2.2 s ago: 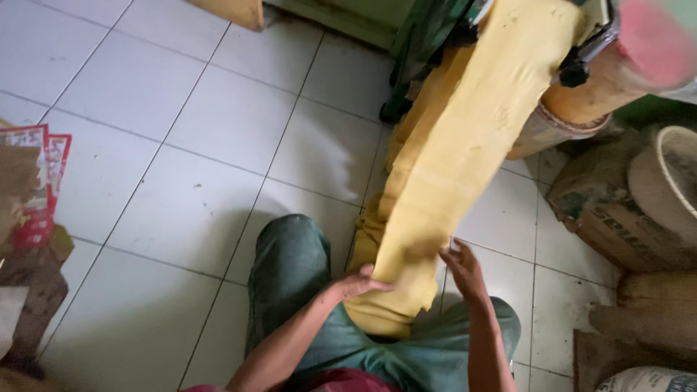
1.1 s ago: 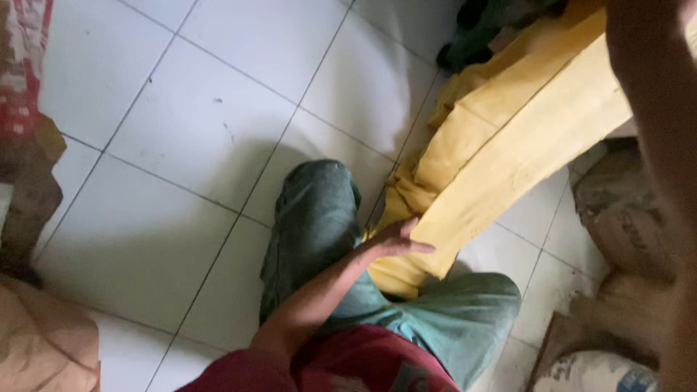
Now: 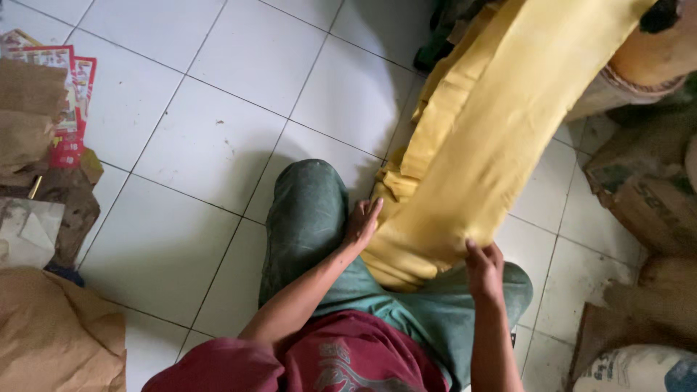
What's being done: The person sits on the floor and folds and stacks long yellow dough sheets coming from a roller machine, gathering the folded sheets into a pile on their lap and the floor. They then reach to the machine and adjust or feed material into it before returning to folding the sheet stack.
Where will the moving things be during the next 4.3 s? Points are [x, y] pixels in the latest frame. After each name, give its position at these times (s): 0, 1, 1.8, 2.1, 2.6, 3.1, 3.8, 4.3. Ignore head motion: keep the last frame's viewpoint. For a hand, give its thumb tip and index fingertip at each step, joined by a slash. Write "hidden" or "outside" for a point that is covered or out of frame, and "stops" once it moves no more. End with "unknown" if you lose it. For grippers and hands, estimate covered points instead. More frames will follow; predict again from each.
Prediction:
long yellow dough sheet: [490, 147] [455, 145] [443, 164] [437, 173] [431, 166] [412, 134] [424, 135] [458, 162]
left hand: [382, 198]/[371, 203] [385, 243]/[371, 215] [384, 230]/[375, 213] [385, 237]/[377, 213] [374, 251]/[359, 224] [367, 257]/[359, 224] [363, 253]/[361, 223] [400, 250]/[400, 248]
right hand: [467, 238]/[465, 234] [417, 248]/[425, 244] [428, 241]/[429, 237] [442, 239]/[455, 235] [458, 228]/[471, 225] [521, 173]/[538, 166] [469, 191]/[466, 177] [481, 200]/[506, 184]

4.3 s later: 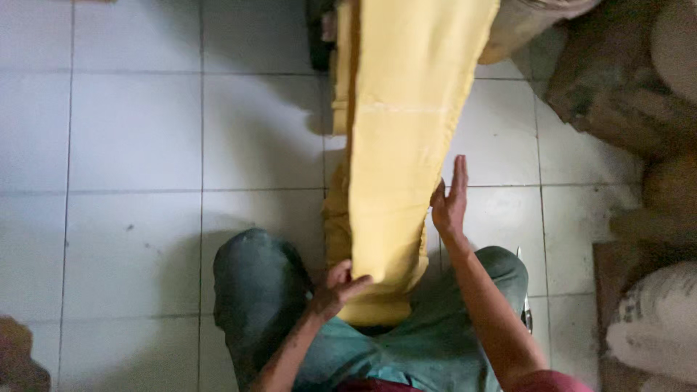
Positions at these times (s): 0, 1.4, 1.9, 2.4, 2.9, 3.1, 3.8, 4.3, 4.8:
long yellow dough sheet: [397, 152] [415, 139] [420, 112] [422, 102] [418, 107] [418, 100] [415, 96] [406, 98] [407, 97]
left hand: [371, 278]/[374, 268] [353, 204]/[364, 195] [382, 223]/[379, 211] [385, 223]/[381, 212] [378, 218]/[379, 204] [383, 225]/[377, 210] [374, 209]/[367, 186] [380, 219]/[364, 183] [366, 194]/[352, 178]
right hand: [440, 182]/[459, 155] [418, 210]/[409, 199] [411, 225]/[409, 216] [416, 218]/[415, 205] [404, 210]/[404, 207] [421, 224]/[417, 206] [409, 205]/[410, 193] [418, 191]/[423, 179] [423, 184]/[445, 165]

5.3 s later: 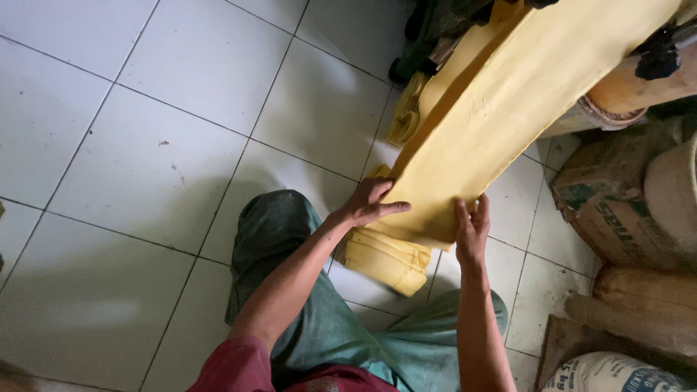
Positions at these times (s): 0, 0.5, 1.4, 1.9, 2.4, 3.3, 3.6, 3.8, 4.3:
long yellow dough sheet: [474, 136] [484, 148] [465, 168] [469, 173] [459, 133] [455, 144] [459, 144] [450, 143] [449, 134]
left hand: [408, 209]/[385, 199] [397, 165]/[403, 177] [396, 231]/[407, 202] [401, 206]/[404, 191] [464, 59]/[453, 34] [427, 109]/[426, 99] [409, 136]/[402, 119] [396, 200]/[380, 173] [401, 206]/[388, 189]
right hand: [460, 202]/[467, 189] [460, 211]/[454, 200] [398, 272]/[393, 269] [394, 297]/[388, 299] [530, 121]/[525, 118] [494, 137]/[489, 131] [563, 95]/[549, 107] [571, 25]/[536, 29] outside

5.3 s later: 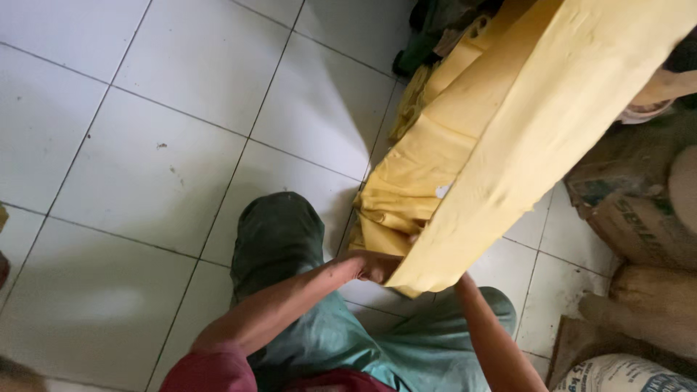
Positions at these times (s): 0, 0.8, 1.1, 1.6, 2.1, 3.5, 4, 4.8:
long yellow dough sheet: [501, 152] [459, 155] [426, 174] [407, 193] [410, 202] [418, 171] [435, 153] [487, 159]
left hand: [402, 281]/[410, 277] [398, 209]/[405, 194] [367, 186]/[366, 180] [340, 217]/[349, 231] [350, 219]/[355, 234] unknown
right hand: [427, 241]/[423, 221] [440, 246]/[432, 231] [425, 242]/[438, 231] [420, 253]/[433, 252] [368, 258]/[371, 253] [430, 220]/[443, 206] [400, 222]/[405, 209] [463, 242]/[445, 223]

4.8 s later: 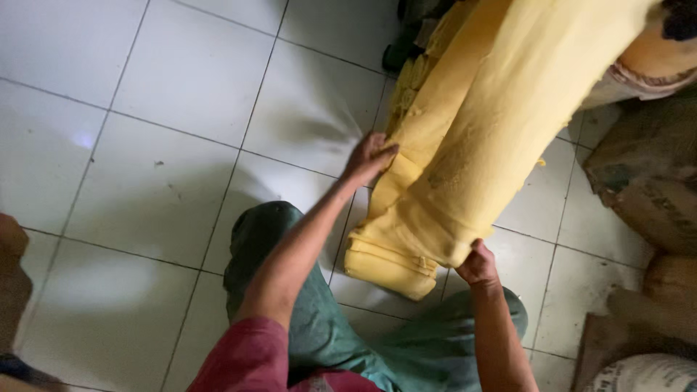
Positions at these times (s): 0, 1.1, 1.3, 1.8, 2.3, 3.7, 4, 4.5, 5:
long yellow dough sheet: [490, 147] [468, 132] [477, 125] [465, 123] [469, 126] [427, 193] [431, 186] [432, 186] [447, 164]
left hand: [404, 141]/[394, 128] [420, 190]/[421, 180] [415, 205]/[419, 197] [402, 181]/[401, 162] [440, 29]/[429, 31] [368, 225]/[363, 233] [372, 224]/[372, 232] [380, 174]/[410, 190] [415, 161]/[431, 168]
right hand: [470, 238]/[452, 218] [423, 240]/[424, 222] [425, 251]/[424, 239] [454, 226]/[447, 221] [533, 81]/[524, 68] [432, 268]/[448, 251] [387, 281]/[410, 258] [412, 270]/[423, 261] [456, 172]/[464, 165]

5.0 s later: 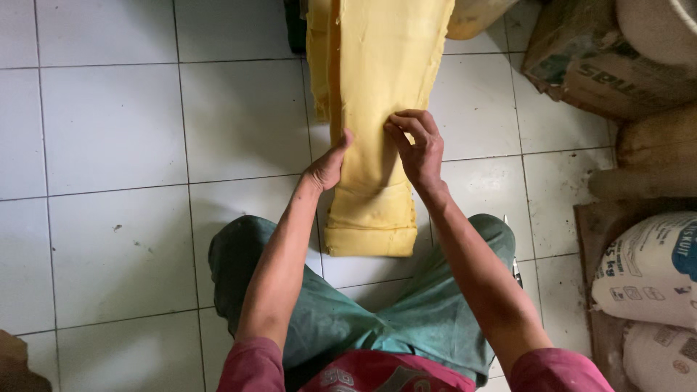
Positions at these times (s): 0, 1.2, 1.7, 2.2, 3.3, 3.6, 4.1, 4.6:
long yellow dough sheet: [379, 120] [417, 124] [379, 145] [370, 128] [394, 165] [426, 135] [406, 127] [407, 116]
left hand: [348, 129]/[373, 129] [405, 224]/[426, 229] [368, 175]/[385, 176] [351, 163]/[368, 169] [384, 213]/[400, 217] [409, 240]/[429, 244] [372, 203]/[382, 193] [317, 43]/[306, 24]
right hand: [387, 125]/[391, 114] [417, 163]/[399, 162] [421, 189]/[422, 174] [361, 222]/[359, 181] [438, 227]/[439, 222] [437, 198]/[426, 194] [391, 250]/[380, 248] [402, 240]/[390, 238]

